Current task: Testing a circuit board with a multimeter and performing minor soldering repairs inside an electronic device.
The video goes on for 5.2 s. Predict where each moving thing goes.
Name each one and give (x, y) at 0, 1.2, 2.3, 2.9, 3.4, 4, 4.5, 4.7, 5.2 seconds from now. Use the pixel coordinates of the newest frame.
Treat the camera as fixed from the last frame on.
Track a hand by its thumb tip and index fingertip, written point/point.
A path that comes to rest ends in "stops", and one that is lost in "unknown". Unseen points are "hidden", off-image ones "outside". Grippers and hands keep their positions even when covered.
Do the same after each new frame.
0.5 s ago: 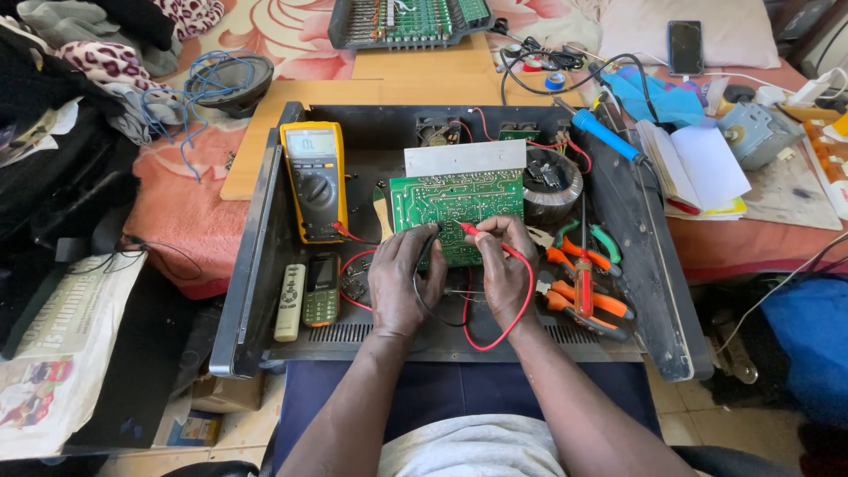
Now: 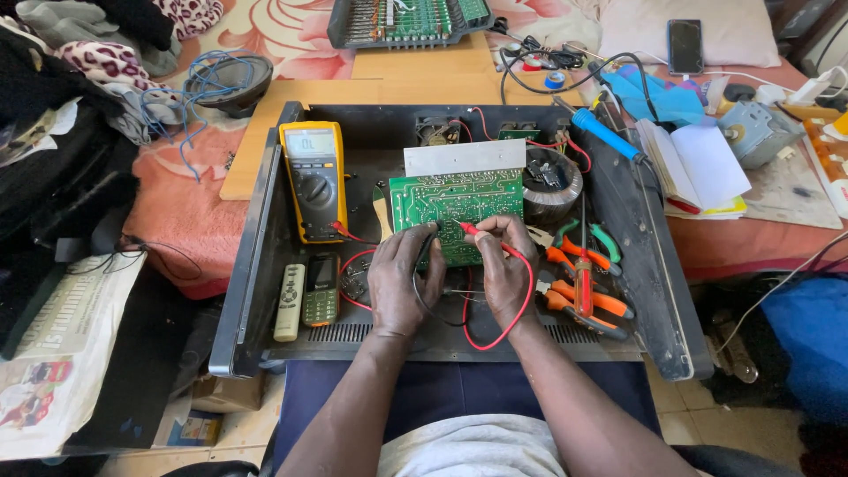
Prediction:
red multimeter probe: (478, 235) (476, 235) (477, 207) (467, 201) stops
black multimeter probe: (431, 238) (426, 218) (436, 215) stops
left hand: (433, 242)/(438, 229) (432, 235)/(428, 208) (443, 234)/(440, 205) stops
right hand: (479, 234)/(478, 230) (478, 235)/(477, 226) (485, 218)/(480, 204) (478, 216)/(471, 194) stops

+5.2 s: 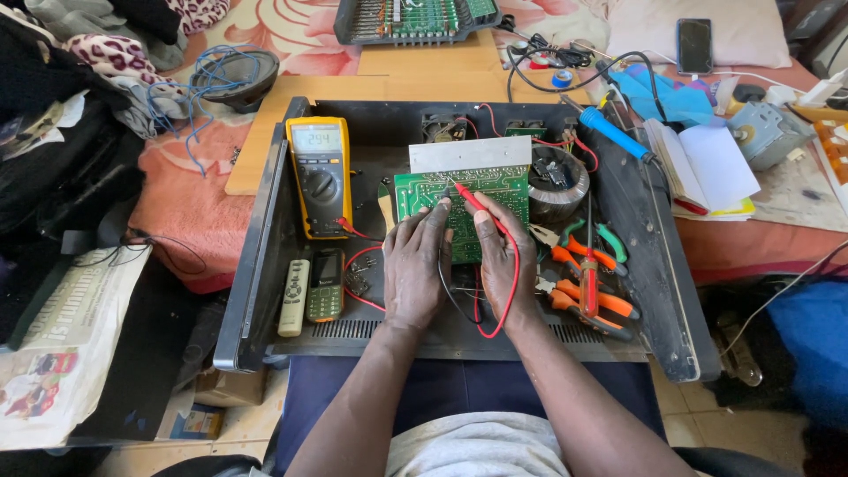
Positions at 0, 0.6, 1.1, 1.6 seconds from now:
black multimeter probe: (444, 213) (444, 213) (438, 213) (407, 219)
left hand: (451, 231)/(448, 204) (452, 232)/(448, 203) (444, 229)/(442, 203) (414, 226)/(409, 213)

